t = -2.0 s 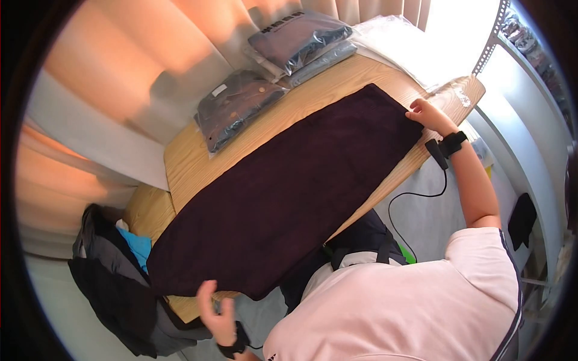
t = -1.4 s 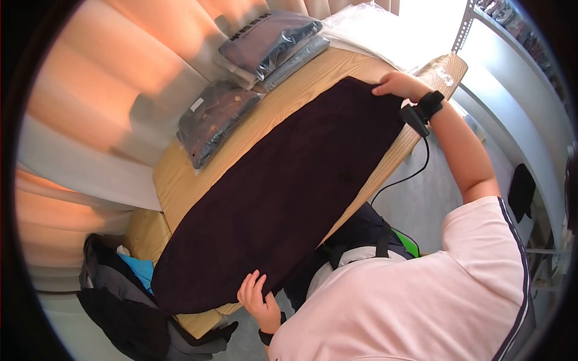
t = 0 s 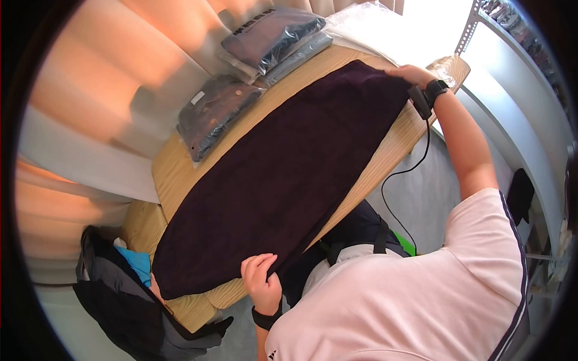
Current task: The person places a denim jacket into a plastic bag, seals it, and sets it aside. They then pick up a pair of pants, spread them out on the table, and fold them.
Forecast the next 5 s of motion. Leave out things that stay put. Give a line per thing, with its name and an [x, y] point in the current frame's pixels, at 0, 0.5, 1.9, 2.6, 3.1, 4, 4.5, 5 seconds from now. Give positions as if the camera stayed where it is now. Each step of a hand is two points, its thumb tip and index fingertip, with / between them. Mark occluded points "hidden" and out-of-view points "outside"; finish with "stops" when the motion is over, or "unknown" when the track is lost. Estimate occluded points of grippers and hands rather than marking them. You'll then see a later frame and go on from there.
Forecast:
dark purple pants: [275, 179] [269, 195] [247, 200] [268, 182] [263, 195] [254, 225] [244, 221] [240, 223]
left hand: [268, 273]/[274, 258] [282, 288]/[287, 274] [161, 287]/[150, 282] [258, 267]/[254, 253] [280, 279]/[270, 262] [267, 293]/[259, 275] [231, 283]/[228, 277] [223, 294]/[214, 289]
right hand: [387, 73]/[388, 79] [386, 84]/[388, 80] [383, 65]/[383, 68] [383, 80]/[385, 85] [379, 84]/[375, 70] [330, 237]/[298, 229] [335, 203]/[321, 195] [308, 183]/[313, 171]

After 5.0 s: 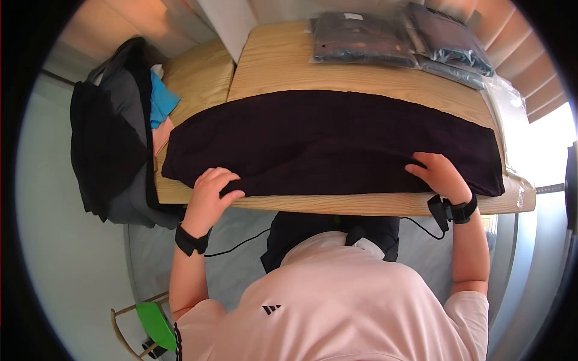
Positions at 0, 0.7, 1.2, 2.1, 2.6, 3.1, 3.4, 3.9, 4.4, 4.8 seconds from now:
dark purple pants: [330, 144] [338, 145] [352, 145] [305, 145] [298, 140] [331, 141] [363, 145] [358, 147] [363, 145] [371, 145]
left hand: [243, 194]/[236, 181] [333, 205]/[345, 177] [333, 206]/[341, 172] [285, 179]/[283, 153] [230, 172]/[223, 169] [335, 192]/[341, 160] [335, 192]/[345, 161] unknown
right hand: [409, 168]/[416, 163] [408, 169]/[415, 168] [426, 175]/[431, 176] [338, 147]/[345, 138] [341, 132]/[343, 128] [355, 149]/[356, 139] [456, 166]/[463, 167] [494, 180]/[499, 181] [496, 185]/[492, 177] [483, 188]/[486, 176]

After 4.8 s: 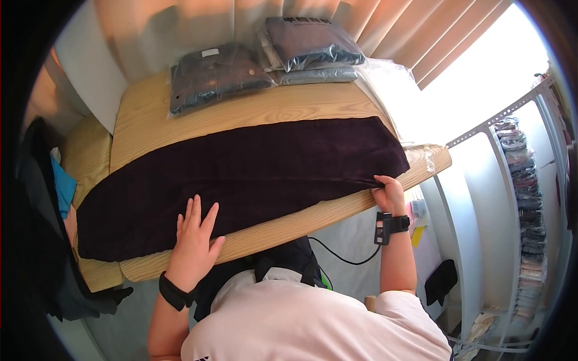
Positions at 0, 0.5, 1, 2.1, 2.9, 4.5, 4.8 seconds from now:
dark purple pants: [246, 179] [229, 182] [225, 181] [236, 183] [236, 185] [206, 191] [209, 192]
right hand: [377, 175]/[377, 162] [347, 197]/[323, 174] [325, 195]/[303, 175] [394, 162]/[383, 156] [372, 150]/[361, 146] [309, 195]/[284, 172] [334, 195]/[318, 164]

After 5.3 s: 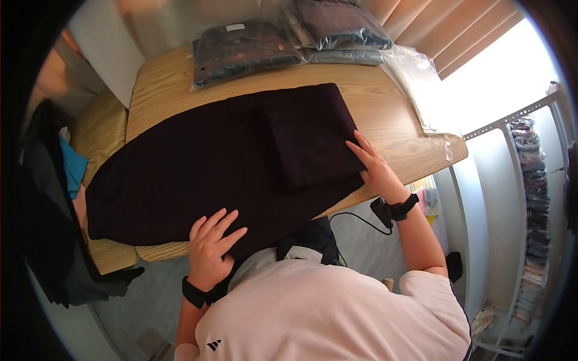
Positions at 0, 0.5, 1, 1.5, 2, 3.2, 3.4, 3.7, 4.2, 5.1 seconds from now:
dark purple pants: [235, 167] [232, 168] [229, 166] [227, 165] [228, 165] [230, 163] [230, 164] [224, 161] [223, 163] [227, 160]
left hand: [224, 251]/[242, 233] [223, 250]/[243, 232] [224, 252]/[242, 233] [233, 245]/[249, 224] [237, 246]/[251, 225] [230, 210]/[220, 195] [228, 208]/[219, 193] [222, 198]/[224, 183] [223, 200]/[229, 188] [232, 216]/[229, 187]
right hand: [367, 170]/[350, 142] [362, 157]/[348, 122] [329, 133]/[319, 104] [355, 148]/[372, 132] [368, 149]/[365, 145] [309, 177]/[313, 157] [315, 168]/[316, 156] [334, 134]/[332, 126] [325, 146]/[324, 130] [329, 163]/[329, 145]

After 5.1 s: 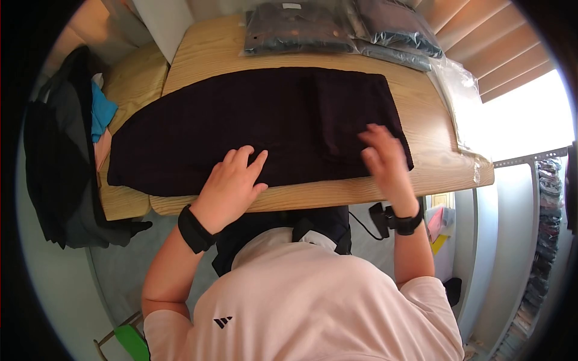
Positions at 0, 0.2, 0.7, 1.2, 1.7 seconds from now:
dark purple pants: [266, 128] [266, 128] [272, 121] [276, 121] [220, 133]
left hand: [260, 184]/[263, 154] [257, 183]/[264, 152] [274, 173]/[281, 146] [274, 172]/[281, 144] [264, 195]/[270, 170]
right hand: [367, 152]/[370, 135] [410, 146]/[416, 142] [410, 139]/[405, 132] [368, 143]/[363, 140] [312, 160]/[286, 133]

